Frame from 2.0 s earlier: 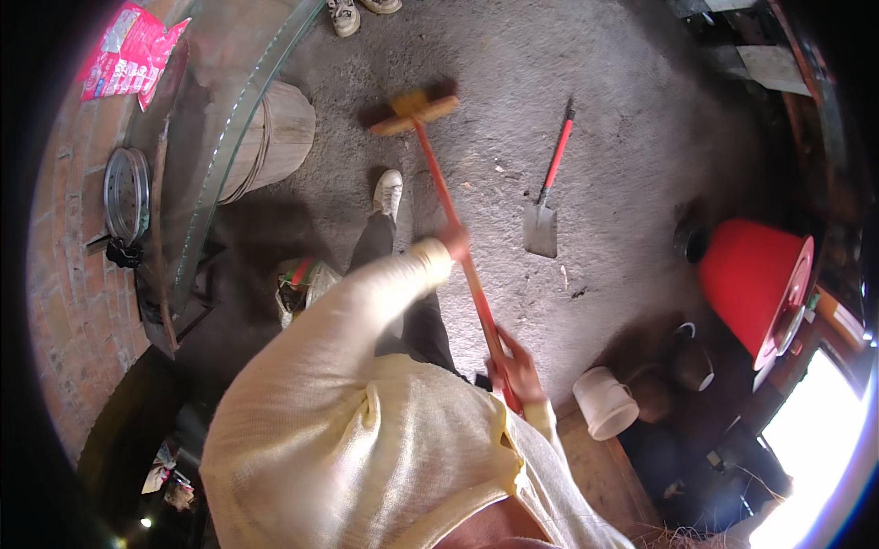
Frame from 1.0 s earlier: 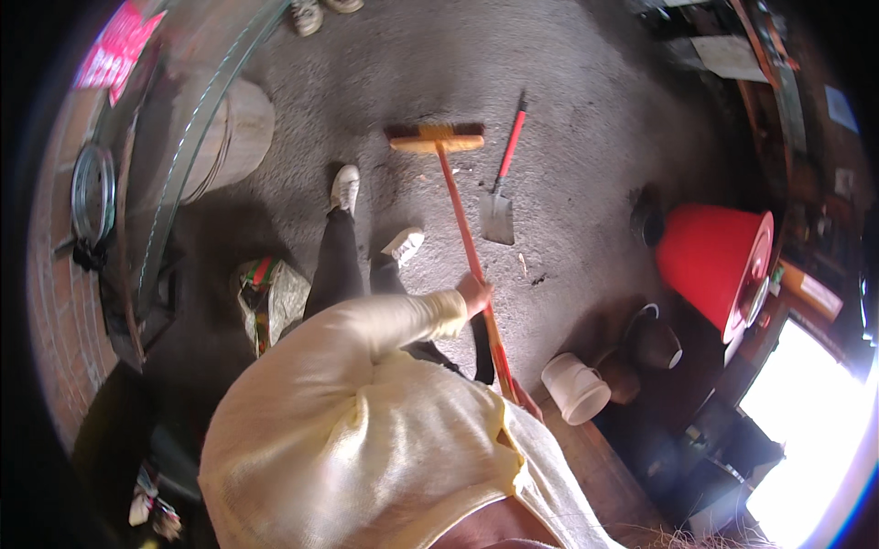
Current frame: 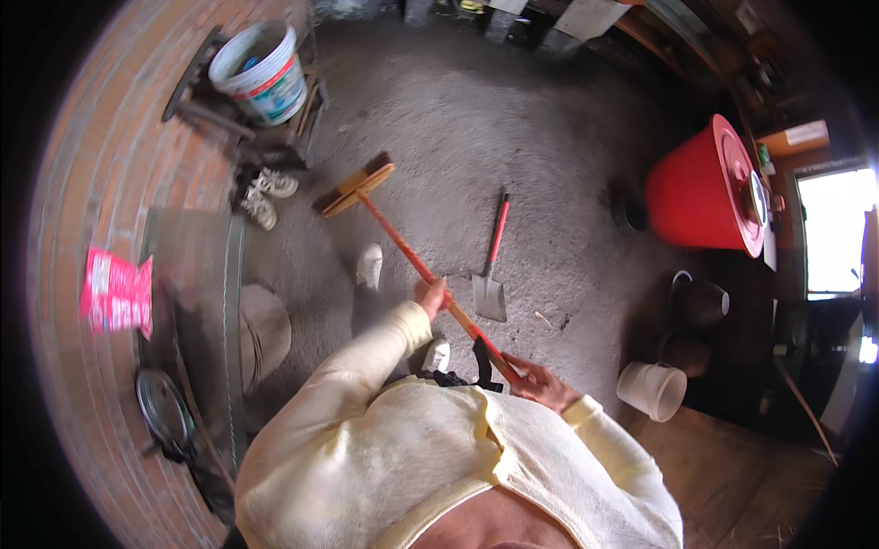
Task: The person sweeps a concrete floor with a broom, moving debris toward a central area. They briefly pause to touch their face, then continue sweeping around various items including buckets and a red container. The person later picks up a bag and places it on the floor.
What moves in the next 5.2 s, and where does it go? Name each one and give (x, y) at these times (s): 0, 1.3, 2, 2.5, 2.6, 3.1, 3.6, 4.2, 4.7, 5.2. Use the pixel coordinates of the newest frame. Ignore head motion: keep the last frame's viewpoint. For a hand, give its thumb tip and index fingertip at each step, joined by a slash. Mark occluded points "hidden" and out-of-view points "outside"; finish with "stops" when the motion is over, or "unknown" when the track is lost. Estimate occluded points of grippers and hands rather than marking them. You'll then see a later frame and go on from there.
red-handled broom: (416, 264) (553, 218) (567, 226) (593, 235) (576, 259) (610, 244) (569, 289) (609, 267) (674, 245) (718, 265)
left hand: (442, 278)/(443, 287) (535, 254)/(529, 256) (492, 196)/(487, 196) (488, 183)/(484, 183) (487, 183)/(484, 182) (499, 144)/(497, 147) (464, 119)/(462, 121) (549, 123)/(544, 123) (619, 138)/(616, 139) (621, 152)/(617, 152)
right hand: (513, 387)/(506, 355) (549, 266)/(548, 271) (532, 256)/(541, 259) (567, 268)/(575, 263) (546, 295)/(553, 292) (582, 285)/(590, 280) (532, 320)/(536, 322) (580, 263)/(584, 274) (658, 233)/(656, 248) (712, 263)/(712, 270)

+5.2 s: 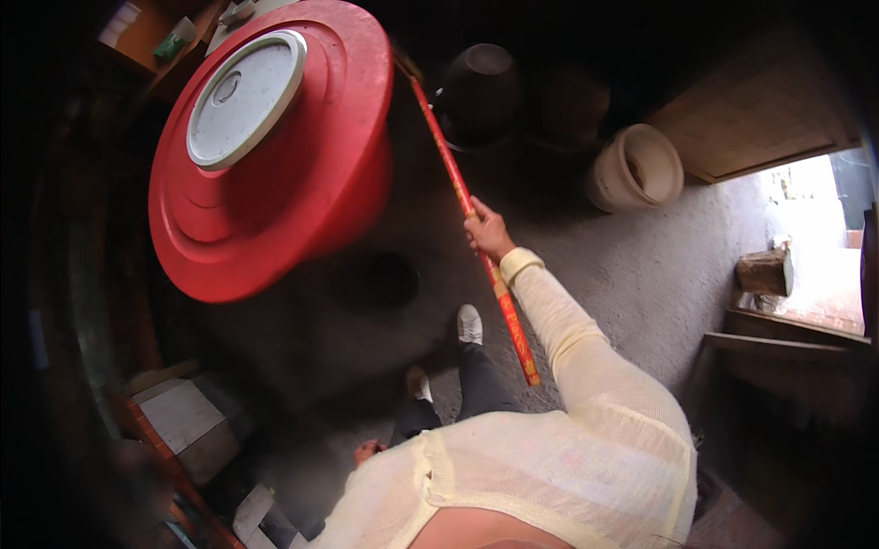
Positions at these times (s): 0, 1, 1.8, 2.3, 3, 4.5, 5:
red-handled broom: (457, 185) (499, 227) (546, 333) (482, 250) (486, 281) (681, 223) (679, 159)
left hand: (376, 440)/(379, 442) (351, 433)/(353, 434) (371, 403)/(373, 405) (362, 423)/(364, 423) (360, 420)/(361, 421) (404, 285)/(404, 289) (443, 199)/(441, 202)
right hand: (468, 225)/(472, 200) (536, 291)/(533, 271) (577, 449)/(582, 424) (506, 302)/(506, 280) (541, 348)/(532, 326) (710, 223)/(706, 225) (708, 149)/(707, 154)

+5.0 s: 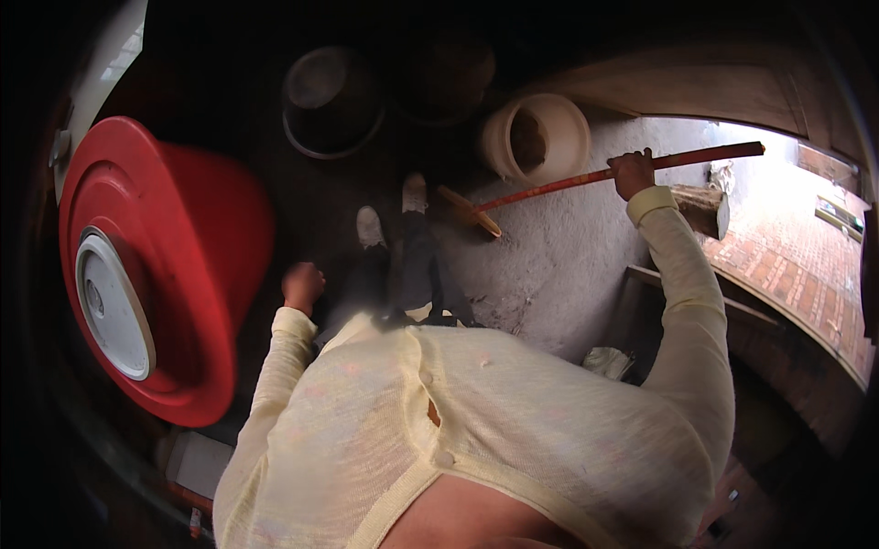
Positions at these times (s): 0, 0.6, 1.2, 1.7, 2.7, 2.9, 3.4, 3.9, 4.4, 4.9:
red-handled broom: (577, 181) (582, 159) (570, 147) (570, 147) (570, 147) (570, 147) (540, 153) (554, 198) (474, 174) (253, 97)
left hand: (312, 267)/(313, 265) (324, 209)/(324, 210) (308, 91)/(289, 92) (317, 93)/(295, 91) (336, 69)/(316, 54) (337, 68)/(317, 53) (336, 70)/(316, 55) (333, 94)/(308, 77) (359, 222)/(335, 208) (322, 265)/(310, 265)
right hand: (621, 171)/(618, 175) (611, 139)/(606, 123) (340, 85)/(345, 56) (338, 93)/(345, 60) (447, 61)/(465, 33) (456, 60)/(469, 38) (540, 159)/(540, 151) (580, 213)/(577, 211) (578, 208)/(561, 190) (402, 121)/(374, 96)

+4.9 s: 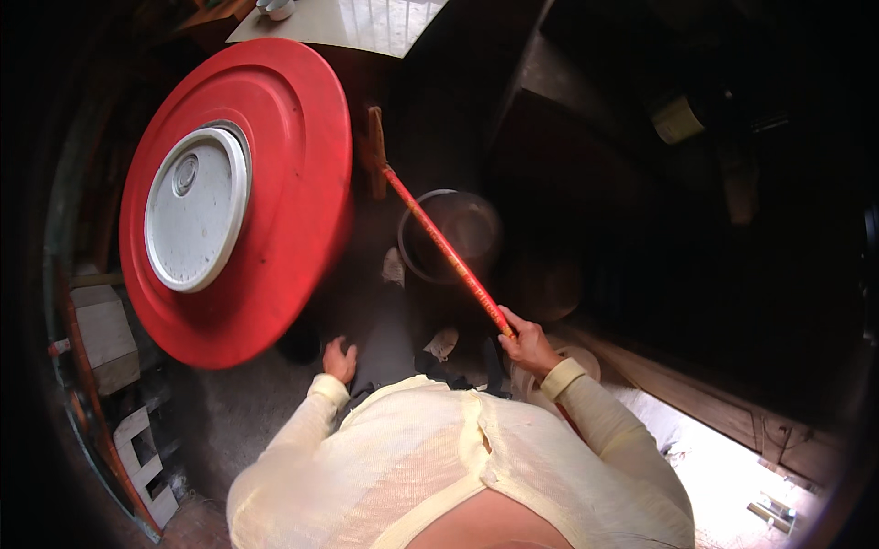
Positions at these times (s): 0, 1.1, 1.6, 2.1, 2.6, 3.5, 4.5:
red-handled broom: (457, 264) (435, 157) (455, 150) (453, 174) (450, 163) (434, 180) (451, 192)
left hand: (353, 349)/(343, 339) (351, 389)/(354, 392) (359, 392)/(363, 392) (356, 373)/(358, 373) (347, 388)/(349, 388) (342, 371)/(341, 370) (375, 396)/(377, 396)
right hand: (504, 335)/(501, 303) (505, 211)/(492, 191) (490, 200)/(485, 177) (497, 244)/(498, 224) (500, 234)/(505, 218) (471, 255)/(478, 236) (485, 231)/(475, 207)

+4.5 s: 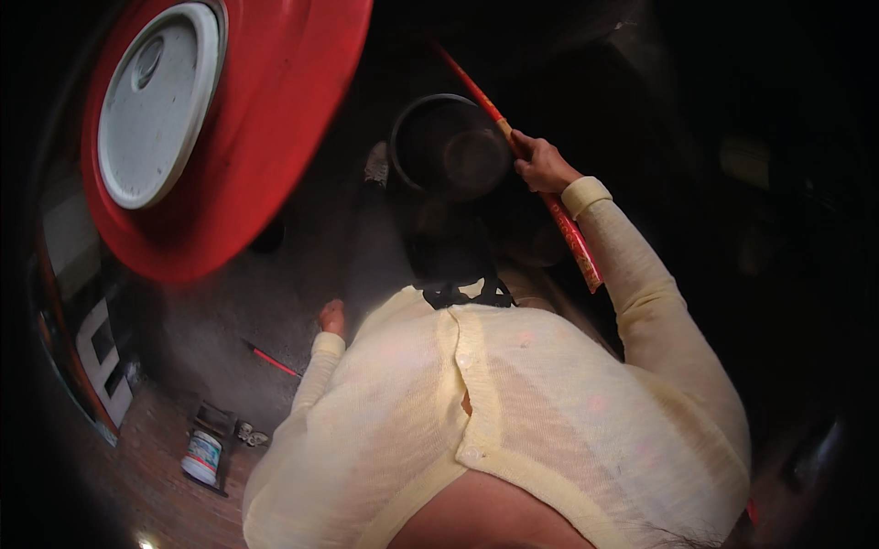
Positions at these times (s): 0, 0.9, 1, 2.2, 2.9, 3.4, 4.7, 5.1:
red-handled broom: (496, 117) (406, 280) (404, 284) (397, 366) (331, 368) (347, 399) (354, 422) (338, 415)
left hand: (334, 304)/(336, 304) (332, 361)/(336, 362) (331, 359)/(335, 360) (255, 328)/(258, 329) (336, 333)/(337, 332) (352, 395)/(352, 388) (342, 424)/(341, 418) (339, 395)/(336, 394)
right hand: (509, 164)/(504, 131) (462, 336)/(451, 298) (459, 335)/(448, 298) (418, 437)/(426, 409) (327, 435)/(336, 416) (333, 489)/(342, 475) (311, 497)/(317, 485) (316, 482)/(319, 467)

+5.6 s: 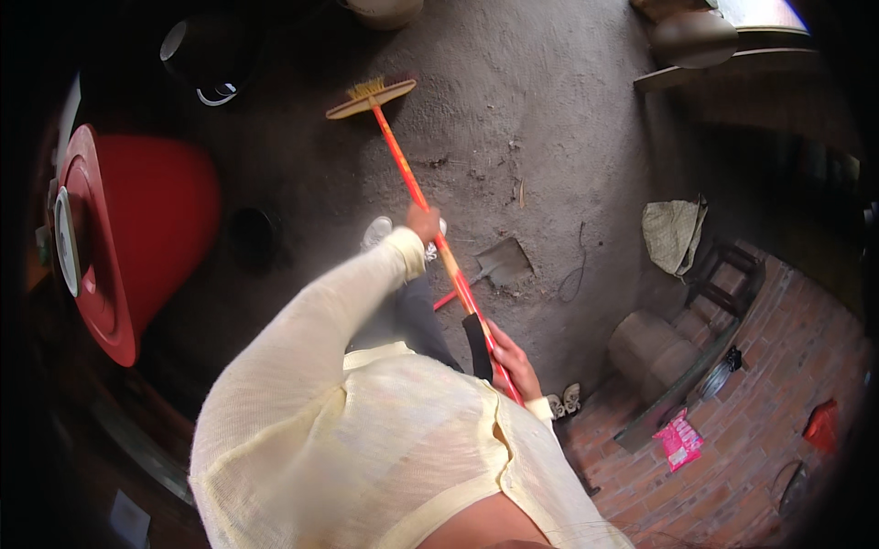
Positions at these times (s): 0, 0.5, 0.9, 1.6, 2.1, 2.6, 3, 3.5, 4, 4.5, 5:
red-handled broom: (426, 215) (432, 251) (348, 255) (413, 292) (405, 313) (440, 305) (335, 285) (426, 295) (452, 315) (477, 270) (548, 211)
left hand: (444, 215)/(442, 218) (455, 290)/(451, 286) (375, 268)/(376, 271) (432, 296)/(428, 298) (425, 321)/(424, 324) (463, 329)/(457, 324) (358, 272)/(359, 276) (447, 337)/(443, 344) (314, 439)/(327, 427) (321, 414)/(338, 387) (399, 329)/(407, 304)
right hand: (501, 354)/(493, 327) (468, 432)/(474, 406) (404, 395)/(408, 371) (453, 429)/(456, 403) (463, 447)/(464, 422) (471, 453)/(482, 430) (397, 393)/(396, 368) (439, 473)/(450, 448) (453, 390)/(457, 375) (477, 333)/(482, 314) (546, 317)/(560, 279)

